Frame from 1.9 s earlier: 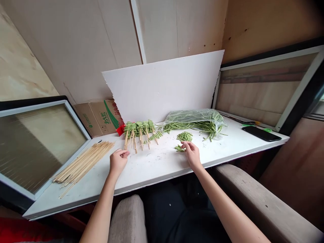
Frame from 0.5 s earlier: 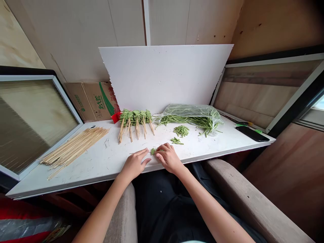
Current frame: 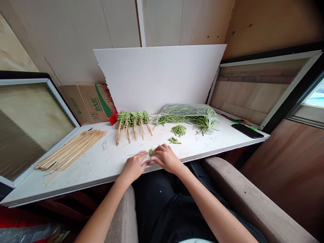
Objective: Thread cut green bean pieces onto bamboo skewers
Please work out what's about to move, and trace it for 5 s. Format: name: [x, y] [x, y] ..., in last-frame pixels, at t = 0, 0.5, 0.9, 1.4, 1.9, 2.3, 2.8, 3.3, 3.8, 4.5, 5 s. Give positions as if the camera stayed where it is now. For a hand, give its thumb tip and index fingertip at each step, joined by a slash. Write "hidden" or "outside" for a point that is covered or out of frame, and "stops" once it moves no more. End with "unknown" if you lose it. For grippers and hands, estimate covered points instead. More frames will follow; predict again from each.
left hand: [149, 161]/[149, 154] [149, 160]/[149, 154] [150, 160]/[149, 154] [148, 159]/[149, 154] [148, 159]/[149, 154] [147, 159]/[149, 154] [147, 159]/[149, 154] [147, 159]/[149, 154] [147, 158]/[149, 153] [127, 155]/[130, 151] [130, 155]/[133, 156]
right hand: [153, 157]/[152, 154] [175, 151]/[164, 149] [174, 151]/[163, 149] [175, 152]/[165, 151] [171, 154]/[163, 154] [169, 154]/[162, 154] [164, 158]/[160, 152] [157, 164]/[157, 151] [153, 170]/[155, 152] [175, 140]/[174, 133] [179, 142]/[175, 139]

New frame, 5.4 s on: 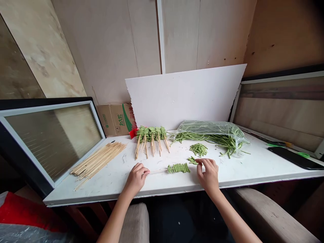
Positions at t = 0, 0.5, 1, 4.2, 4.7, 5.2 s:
bamboo skewer full of green bean pieces: [170, 169] [165, 162] [160, 152] hidden hidden hidden
left hand: [147, 171]/[149, 174] [146, 169]/[148, 171] [140, 167]/[143, 166] [100, 167]/[103, 166] [100, 160]/[103, 160] unknown

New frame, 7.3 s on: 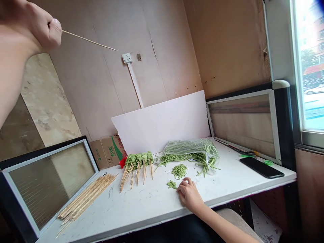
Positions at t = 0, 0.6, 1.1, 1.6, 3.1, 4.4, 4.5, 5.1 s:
thin bamboo skewer: hidden hidden [127, 98] [158, 151] [142, 183] stops
right hand: [182, 192]/[178, 192] [182, 193]/[178, 193] [177, 189]/[178, 188] [178, 186]/[179, 187] [168, 168]/[166, 168] [168, 170]/[167, 169] stops

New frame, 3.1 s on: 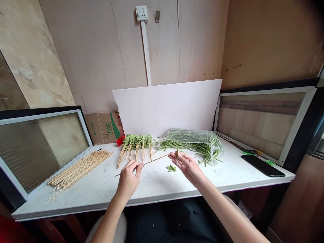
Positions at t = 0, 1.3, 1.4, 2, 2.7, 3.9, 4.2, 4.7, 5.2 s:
thin bamboo skewer: [145, 164] [147, 166] [147, 166] [146, 166] [145, 166] [153, 160] [153, 161] stops
cut green bean piece: [177, 153] [177, 154] [176, 154] [176, 155] [176, 157] [186, 148] stops
left hand: [142, 164]/[142, 169] [143, 166]/[144, 170] [143, 166]/[144, 170] [143, 166]/[144, 170] [141, 167]/[143, 170] [136, 166]/[139, 168] [133, 169]/[139, 169] [134, 171]/[139, 173] [134, 173]/[143, 170]
right hand: [179, 153]/[175, 153] [178, 155]/[175, 154] [178, 156]/[175, 154] [178, 156]/[174, 155] [177, 158]/[175, 157] [187, 149]/[186, 149] stops

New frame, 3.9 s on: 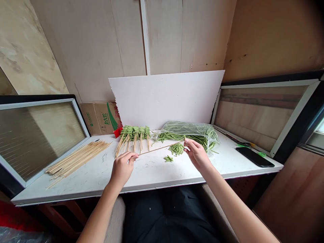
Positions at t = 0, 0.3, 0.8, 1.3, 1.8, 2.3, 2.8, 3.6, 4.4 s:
cut green bean piece: [185, 139] [185, 139] [185, 140] [186, 140] [185, 141] [179, 144] [176, 146] [167, 148] [163, 148]
left hand: [134, 156]/[138, 158] [131, 159]/[137, 159] [132, 161]/[138, 163] [132, 162]/[141, 160] [133, 163]/[141, 162] [135, 162]/[143, 163] [132, 163]/[142, 161] [139, 161]/[145, 162] [140, 160]/[143, 161]
right hand: [186, 140]/[185, 140] [185, 140]/[185, 142] [185, 141]/[185, 144] [185, 141]/[184, 143] [185, 143]/[184, 144] [181, 146]/[181, 149] [177, 148]/[177, 150] [169, 153]/[168, 150] [171, 159]/[169, 159]

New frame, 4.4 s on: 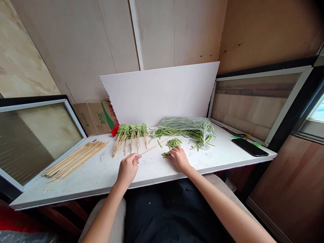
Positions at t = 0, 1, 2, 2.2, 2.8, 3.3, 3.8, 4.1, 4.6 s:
cut green bean piece: hidden [180, 136] [180, 136] [180, 136] [178, 140] [178, 142] [171, 144] [167, 143] [166, 147]
right hand: [168, 155]/[166, 154] [182, 138]/[178, 138] [182, 137]/[177, 138] [181, 138]/[177, 139] [180, 141]/[177, 142] [179, 143]/[177, 144] [172, 147]/[170, 148] [169, 148]/[168, 147] [167, 151]/[167, 150]

